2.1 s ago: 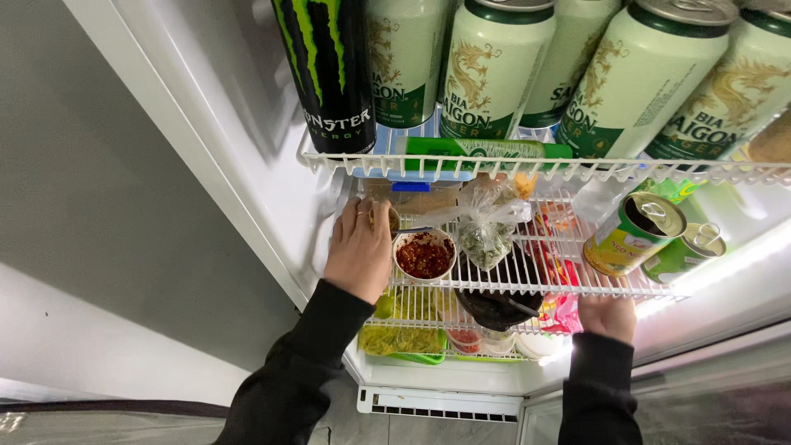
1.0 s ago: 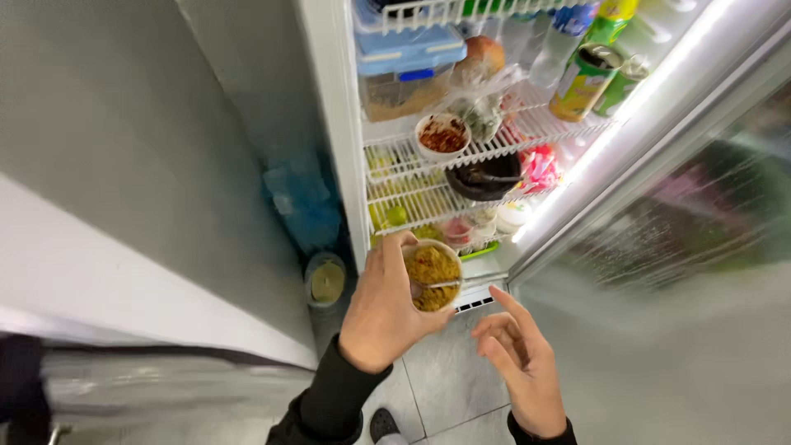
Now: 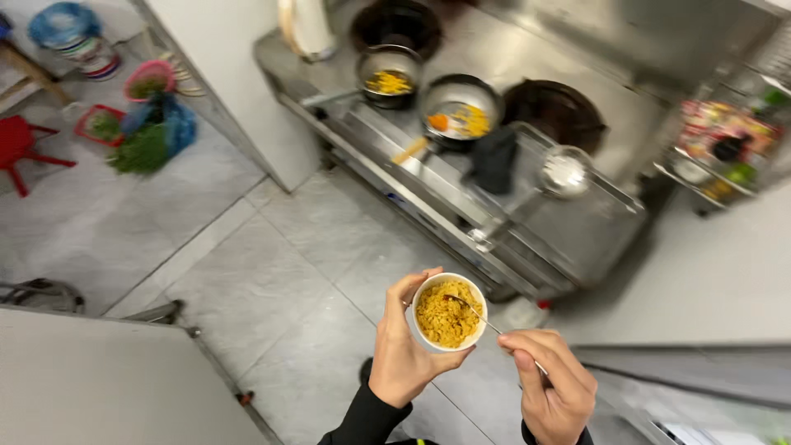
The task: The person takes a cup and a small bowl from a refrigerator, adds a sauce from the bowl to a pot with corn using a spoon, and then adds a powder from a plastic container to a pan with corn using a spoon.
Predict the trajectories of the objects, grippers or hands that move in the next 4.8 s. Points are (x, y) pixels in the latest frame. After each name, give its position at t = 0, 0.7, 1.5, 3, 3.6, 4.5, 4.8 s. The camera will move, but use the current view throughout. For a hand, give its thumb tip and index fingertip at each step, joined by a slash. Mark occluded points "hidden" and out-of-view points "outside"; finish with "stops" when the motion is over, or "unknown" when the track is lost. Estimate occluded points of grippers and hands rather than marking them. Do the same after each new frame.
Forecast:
white cup of yellow minced seasoning: (449, 313) (359, 120) (378, 49) (360, 65) (362, 68) (339, 67) (345, 67)
small metal spoon: (478, 315) (381, 130) (399, 79) (382, 80) (377, 84) (400, 115) (403, 104)
left hand: (475, 346)/(426, 279) (376, 142)/(345, 99) (380, 67)/(379, 31) (363, 81)/(360, 50) (364, 85)/(363, 52) (344, 86)/(334, 52) (350, 85)/(340, 51)
right hand: (520, 347)/(506, 342) (410, 125)/(401, 135) (421, 73)/(413, 81) (398, 70)/(388, 80) (391, 75)/(381, 83) (399, 123)/(402, 119) (403, 118)/(402, 113)

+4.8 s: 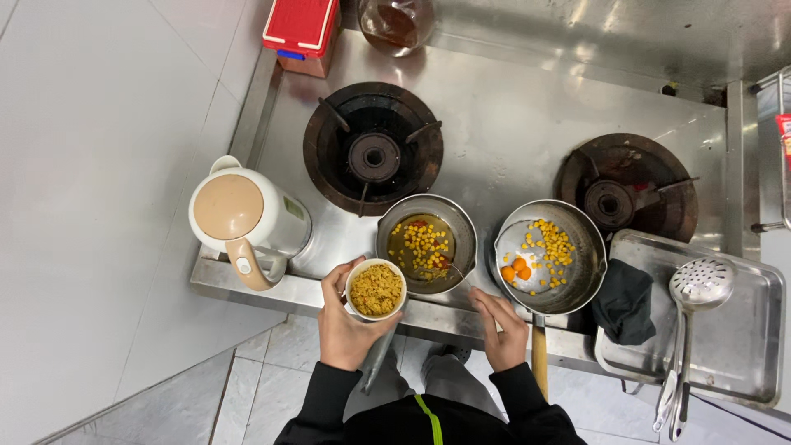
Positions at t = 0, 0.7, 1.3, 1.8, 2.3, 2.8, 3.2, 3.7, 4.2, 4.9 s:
white cup of yellow minced seasoning: (376, 290) (509, 294) (551, 295) (545, 293) (543, 291) (541, 293) (536, 296) (529, 295) stops
small metal spoon: (459, 272) (531, 314) (580, 326) (579, 332) (572, 328) (571, 328) (570, 321) (566, 314) (573, 317) (570, 319)
left hand: (403, 317)/(351, 269) (526, 328)/(496, 263) (568, 332)/(539, 263) (561, 331)/(531, 261) (557, 329)/(529, 259) (555, 331)/(528, 261) (554, 332)/(525, 264) (546, 330)/(516, 264) stops
right hand: (480, 304)/(472, 293) (562, 342)/(544, 329) (605, 353)/(592, 336) (605, 355)/(591, 343) (600, 350)/(586, 340) (605, 346)/(589, 342) (604, 324)/(580, 324) (611, 329)/(589, 323) (606, 324)/(583, 319) (614, 334)/(591, 328)

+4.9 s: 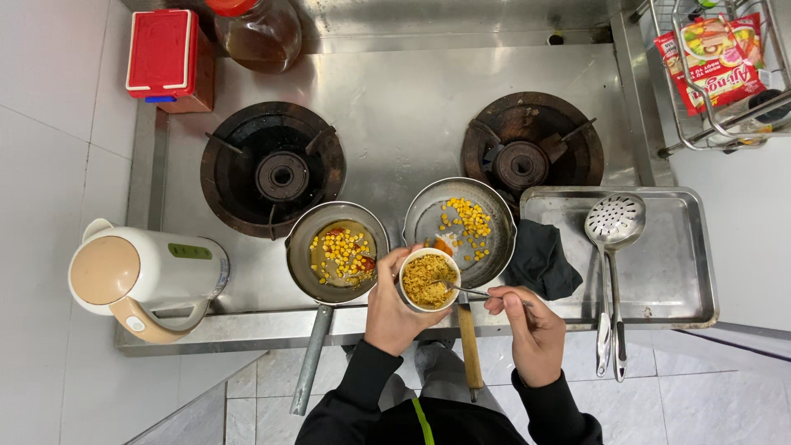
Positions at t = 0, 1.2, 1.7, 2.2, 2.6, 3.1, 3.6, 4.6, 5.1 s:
white cup of yellow minced seasoning: (429, 281) (433, 283) (434, 286) (407, 288) (414, 293) (442, 312) (479, 379) outside outside
small metal spoon: (470, 292) (460, 305) (467, 299) (499, 260) (491, 270) (465, 309) (504, 370) outside outside
left hand: (453, 312)/(410, 253) (456, 316)/(410, 254) (460, 319)/(416, 257) (432, 317)/(387, 264) (437, 324)/(393, 270) (471, 335)/(418, 288) (521, 399)/(451, 367) outside outside
right hand: (510, 296)/(492, 295) (499, 307)/(481, 308) (494, 293)/(475, 295) (527, 290)/(520, 276) (514, 293)/(506, 285) (491, 296)/(472, 297) (515, 360)/(481, 320) outside unknown

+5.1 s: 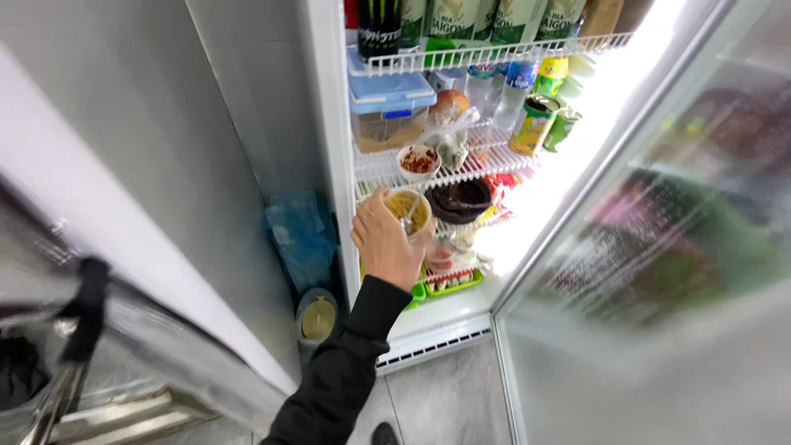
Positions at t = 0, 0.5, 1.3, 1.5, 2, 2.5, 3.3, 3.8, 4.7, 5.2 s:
white cup of yellow minced seasoning: (407, 213) (388, 158) (375, 176) (375, 178) (383, 172) stops
small metal spoon: (413, 210) (396, 140) (399, 161) (399, 163) (394, 168) (394, 168) (394, 168) (394, 168) (394, 168) hidden
dark bowl of brown sauce: (459, 199) (459, 199) (459, 199) (476, 206) (475, 204) (475, 196) (479, 195) (475, 189) (469, 262) outside
sauce-coated metal spoon: (467, 206) (467, 206) (467, 206) (489, 210) (490, 209) hidden hidden hidden (476, 283) outside
left hand: (435, 227)/(384, 190) (415, 159)/(374, 142) (401, 169)/(365, 166) (398, 178)/(366, 166) (413, 168)/(372, 165) (458, 293)/(457, 292) (472, 241)/(469, 242) (466, 223)/(449, 232) (450, 312)/(428, 311) unknown

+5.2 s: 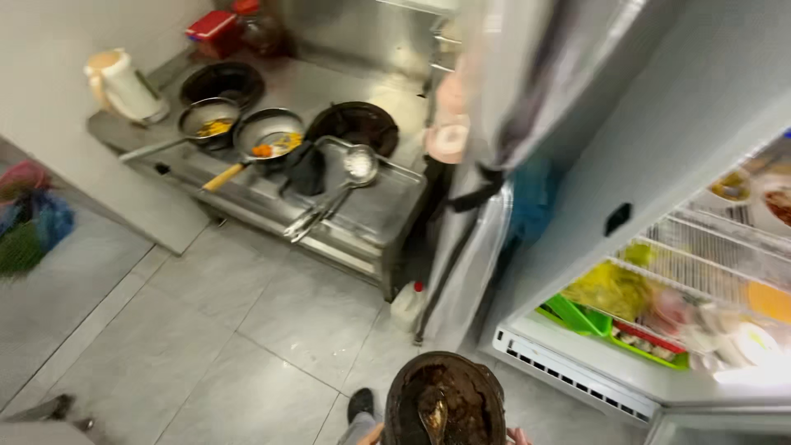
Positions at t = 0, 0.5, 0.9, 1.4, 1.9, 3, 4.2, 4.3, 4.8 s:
dark bowl of brown sauce: (458, 326) (250, 312) (202, 239) (206, 165) (211, 131) (184, 114) stops
sauce-coated metal spoon: (459, 346) (249, 330) (205, 253) (205, 173) (205, 140) (164, 68) (170, 81) (170, 78) (164, 80)
black cloth: (304, 169) (304, 169) (304, 169) (316, 173) (194, 60) stops

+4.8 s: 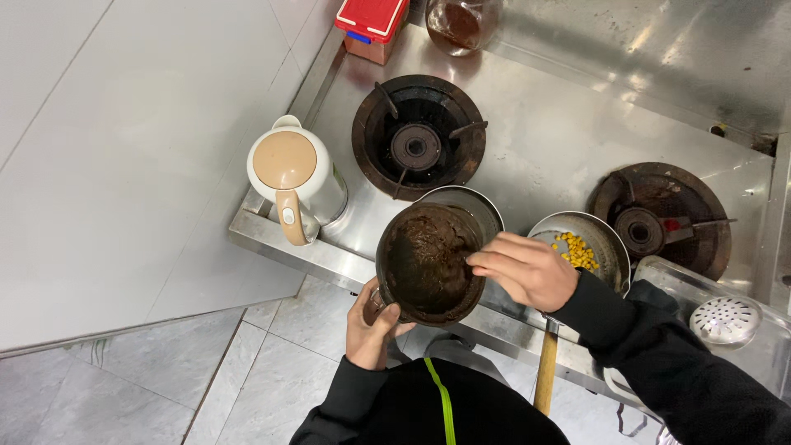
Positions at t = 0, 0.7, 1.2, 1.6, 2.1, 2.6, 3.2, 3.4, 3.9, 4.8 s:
dark bowl of brown sauce: (430, 262) (434, 265) (440, 266) (436, 264) (384, 251) (374, 252) (380, 252) (381, 254) (388, 256) (396, 263)
sauce-coated metal spoon: (462, 263) (447, 278) (452, 244) (462, 244) (504, 235) (489, 255) (504, 241) (511, 238) (507, 239) (461, 264)
left hand: (397, 302)/(391, 275) (407, 315)/(396, 274) (413, 316)/(400, 274) (402, 311)/(396, 277) (361, 299)/(350, 277) (351, 300)/(340, 278) (356, 300)/(346, 280) (356, 302)/(347, 279) (363, 304)/(352, 281) (358, 315)/(362, 289)
right hand: (474, 273)/(470, 262) (474, 242)/(464, 263) (490, 227)/(468, 237) (506, 231)/(483, 237) (555, 255)/(547, 245) (511, 289)/(508, 272) (532, 274)/(529, 258) (554, 264)/(543, 254) (562, 261)/(547, 252) (522, 290)/(507, 276)

